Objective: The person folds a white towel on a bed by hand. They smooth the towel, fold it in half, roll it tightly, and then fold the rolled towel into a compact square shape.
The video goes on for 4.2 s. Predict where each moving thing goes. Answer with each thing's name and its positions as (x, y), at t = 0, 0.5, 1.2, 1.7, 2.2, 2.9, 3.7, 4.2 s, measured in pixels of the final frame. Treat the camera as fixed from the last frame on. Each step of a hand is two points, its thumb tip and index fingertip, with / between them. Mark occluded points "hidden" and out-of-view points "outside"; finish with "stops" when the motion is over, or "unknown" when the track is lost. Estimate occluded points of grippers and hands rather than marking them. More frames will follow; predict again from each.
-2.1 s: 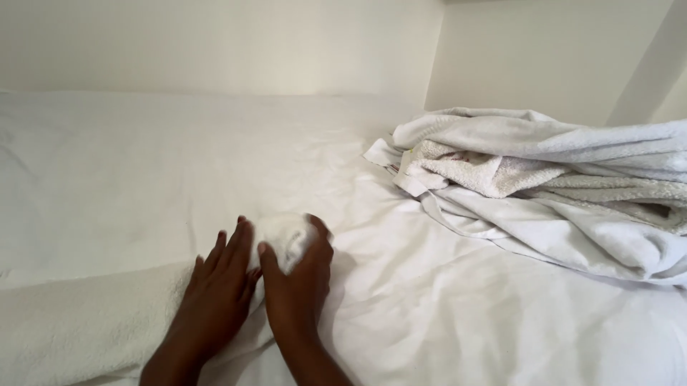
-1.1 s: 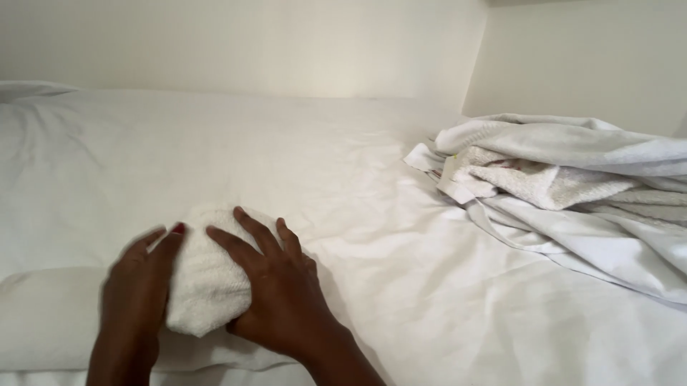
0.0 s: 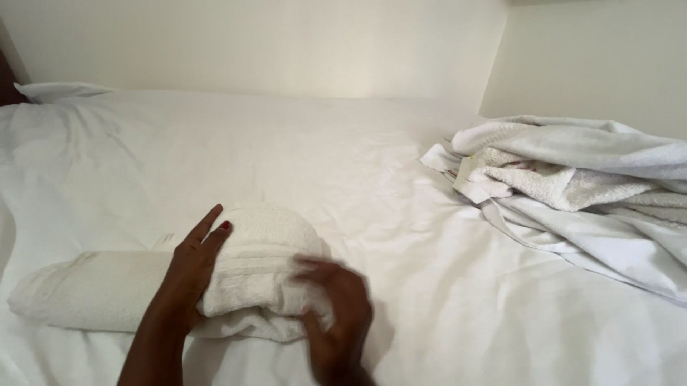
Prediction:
white terry towel: (236, 279) (218, 291) (234, 283) (246, 255) (265, 250) (270, 254) (294, 238) (276, 228)
left hand: (231, 221)/(224, 209) (228, 238)/(228, 215) (228, 226)/(222, 210) (226, 268)/(225, 246) (225, 296)/(227, 272) (233, 219)/(241, 202) (260, 293)/(254, 250) unknown
right hand: (301, 307)/(295, 278) (219, 260)/(242, 220) (288, 242)/(309, 249) (309, 235)/(309, 223) (327, 220)/(336, 214) (326, 218)/(328, 226) (336, 207)/(340, 197) (272, 210)/(294, 155)

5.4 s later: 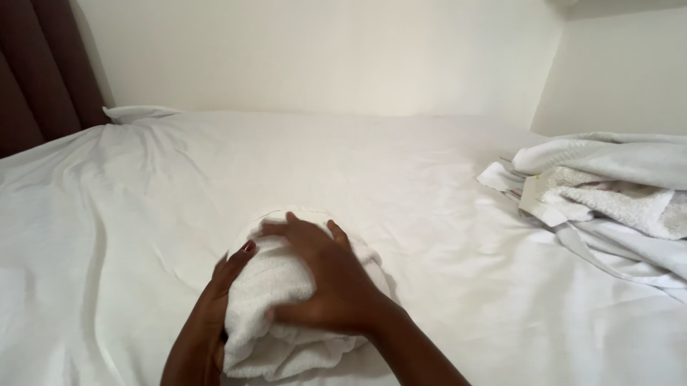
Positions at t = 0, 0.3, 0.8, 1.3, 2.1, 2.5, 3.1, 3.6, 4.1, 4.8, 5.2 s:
white terry towel: (295, 295) (297, 290) (302, 288) (313, 290) (335, 290) (338, 288) (326, 276) (316, 282) (330, 269) (329, 249) (340, 280)
left hand: (242, 235)/(254, 240) (241, 226)/(255, 240) (191, 232)/(214, 249) (285, 246)/(211, 256) (347, 317)/(289, 239) (339, 309)/(289, 238) (327, 286)/(268, 225) (296, 288)/(257, 257) (297, 284)/(302, 268) (310, 291)/(232, 227) (245, 312)/(242, 254)
right hand: (272, 310)/(257, 248) (350, 259)/(339, 225) (344, 293)/(373, 263) (356, 298)/(370, 271) (362, 255)/(381, 242) (391, 249)/(395, 253) (351, 346)/(358, 259) (362, 305)/(364, 288) (331, 295)/(364, 237) (365, 356)/(381, 266) (462, 312)/(429, 265)

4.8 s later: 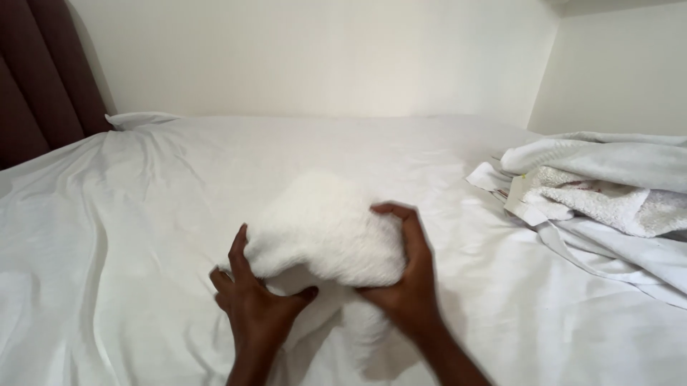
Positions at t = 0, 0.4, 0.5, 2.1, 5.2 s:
white terry towel: (324, 252) (335, 283) (322, 304) (316, 325) (427, 314)
left hand: (307, 292)/(230, 231) (243, 314)/(239, 257) (297, 345)/(288, 290) (73, 381)/(30, 381) (474, 329)/(464, 270)
right hand: (358, 356)/(373, 269) (456, 313)/(423, 267) (460, 333)/(416, 288) (225, 368)/(202, 322) (502, 295)/(463, 292)

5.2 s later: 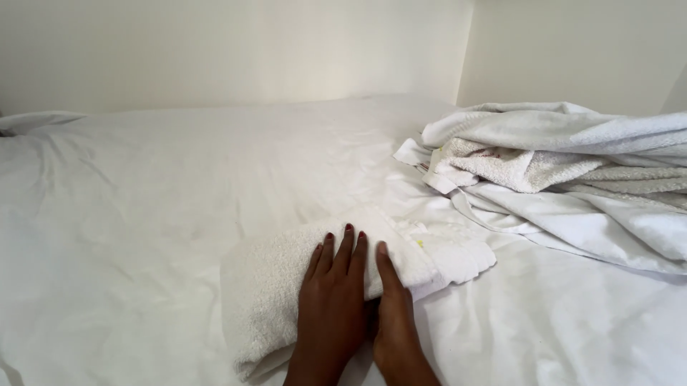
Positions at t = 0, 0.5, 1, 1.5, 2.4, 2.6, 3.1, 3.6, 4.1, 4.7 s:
white terry towel: (333, 281) (339, 272) (329, 278) (342, 291) (329, 307) (323, 302) (319, 303) (326, 297) (321, 300) (248, 292)
left hand: (374, 287)/(360, 234) (234, 359)/(195, 275) unknown
right hand: (396, 252)/(372, 256) (368, 253)/(379, 258) (370, 248)/(386, 252) (386, 257)/(397, 259) (342, 254)/(346, 238) (347, 253)/(354, 239) (350, 246)/(387, 237) (359, 238)/(394, 224) (368, 240)/(406, 231) (299, 234)/(338, 223)

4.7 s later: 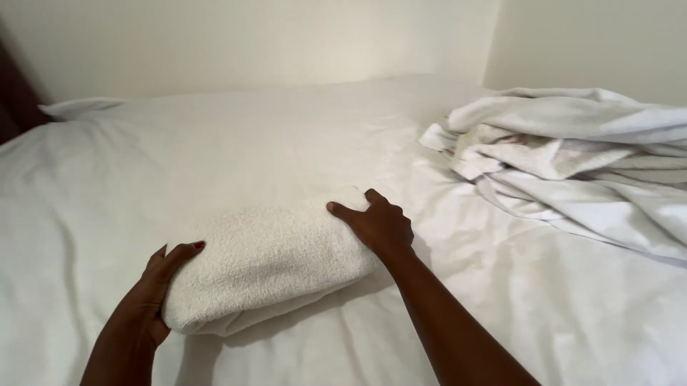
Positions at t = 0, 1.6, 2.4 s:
white terry towel: (277, 263) outside outside
left hand: (200, 245)/(169, 255) outside outside
right hand: (326, 209)/(361, 200) outside outside

